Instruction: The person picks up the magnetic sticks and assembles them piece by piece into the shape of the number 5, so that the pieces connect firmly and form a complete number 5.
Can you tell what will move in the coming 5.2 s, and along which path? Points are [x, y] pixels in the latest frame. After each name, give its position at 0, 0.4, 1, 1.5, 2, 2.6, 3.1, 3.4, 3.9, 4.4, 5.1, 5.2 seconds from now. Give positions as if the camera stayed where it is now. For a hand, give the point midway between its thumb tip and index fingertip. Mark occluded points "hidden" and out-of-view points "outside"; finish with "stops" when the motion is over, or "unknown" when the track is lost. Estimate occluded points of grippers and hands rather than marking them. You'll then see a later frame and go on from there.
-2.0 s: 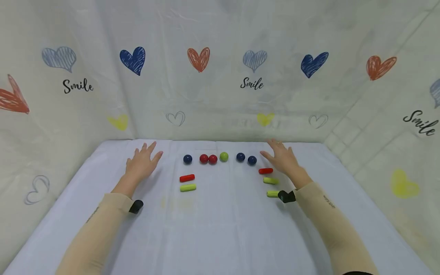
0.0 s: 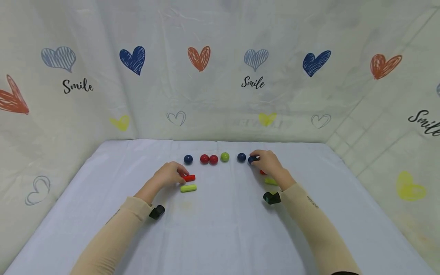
dark blue magnetic ball: [252, 160] [249, 161] [238, 168] [235, 170] [232, 169] [234, 167] [233, 170] stops
red magnetic stick: [188, 178] [189, 178] [195, 173] [204, 172] [211, 171] [219, 171] stops
left hand: [192, 180] [192, 179] [198, 175] [207, 174] [215, 172] [223, 172] [226, 172] [227, 173] [223, 169] [203, 160] [193, 157] [195, 157]
right hand: [257, 160] [254, 162] [244, 168] [240, 169] [237, 169] [239, 168] stops

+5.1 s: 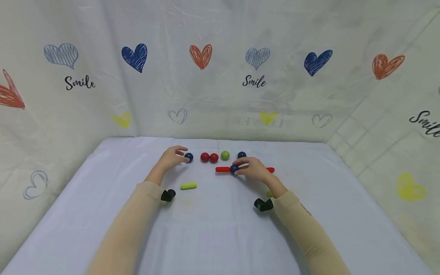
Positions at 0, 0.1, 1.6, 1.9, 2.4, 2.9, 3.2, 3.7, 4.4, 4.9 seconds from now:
dark blue magnetic ball: [188, 157] [189, 158] [187, 161] [191, 162] [196, 166] [202, 169] [205, 170] stops
left hand: [193, 155] [195, 155] [194, 161] [198, 163] [204, 167] [210, 170] [213, 171] [215, 171] [214, 172] [211, 170]

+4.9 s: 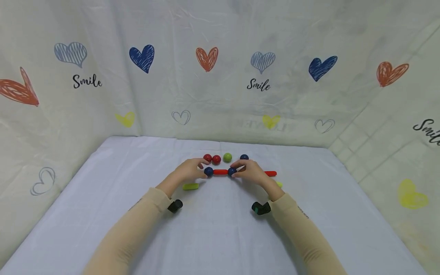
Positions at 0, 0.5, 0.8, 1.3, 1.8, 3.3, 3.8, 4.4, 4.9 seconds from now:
lime green magnetic stick: [191, 186] [191, 186] [192, 186] [193, 186] [199, 179] [205, 182] stops
left hand: [214, 172] [203, 180] [198, 188] [198, 188] [203, 183] [211, 181] stops
right hand: [238, 172] [238, 172] [237, 172] [237, 172] [237, 172] [236, 173] [236, 172] [236, 171] [248, 156]

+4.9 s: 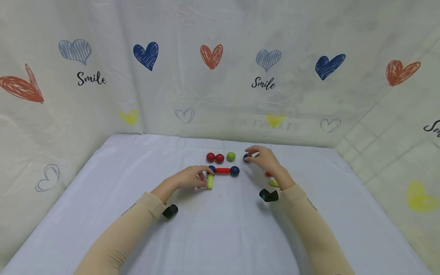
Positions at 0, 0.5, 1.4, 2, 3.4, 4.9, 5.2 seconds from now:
dark blue magnetic ball: [247, 157] [247, 157] [247, 159] [231, 175] [210, 189] stops
right hand: [252, 156] [252, 157] [251, 160] [235, 176] [213, 191] [261, 168] [272, 171]

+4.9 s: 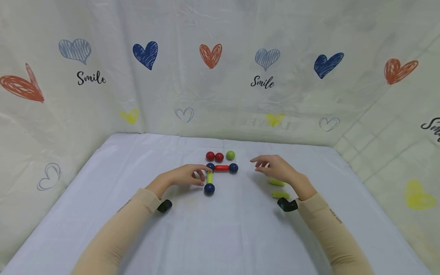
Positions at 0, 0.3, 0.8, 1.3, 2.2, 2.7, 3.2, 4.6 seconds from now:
red magnetic stick: [271, 172] [271, 172] [272, 171] [266, 167] [236, 180] [229, 185] [224, 190] [223, 189]
left hand: [213, 179] [215, 182] [217, 189] stops
right hand: [260, 167] [271, 169] [277, 172] [271, 170] [242, 183] [233, 188] [228, 192] [240, 158]

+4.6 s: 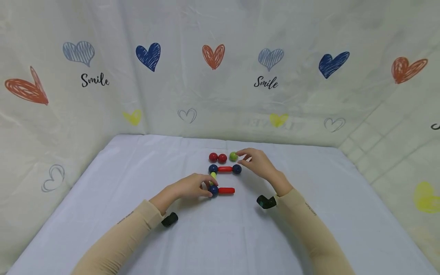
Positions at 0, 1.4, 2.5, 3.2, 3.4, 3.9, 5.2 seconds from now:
lime green magnetic ball: [234, 157] [233, 156] [236, 162] [243, 184] [243, 190] stops
right hand: [243, 159] [237, 155] [240, 163] [248, 186] [248, 190] [246, 192] [269, 179]

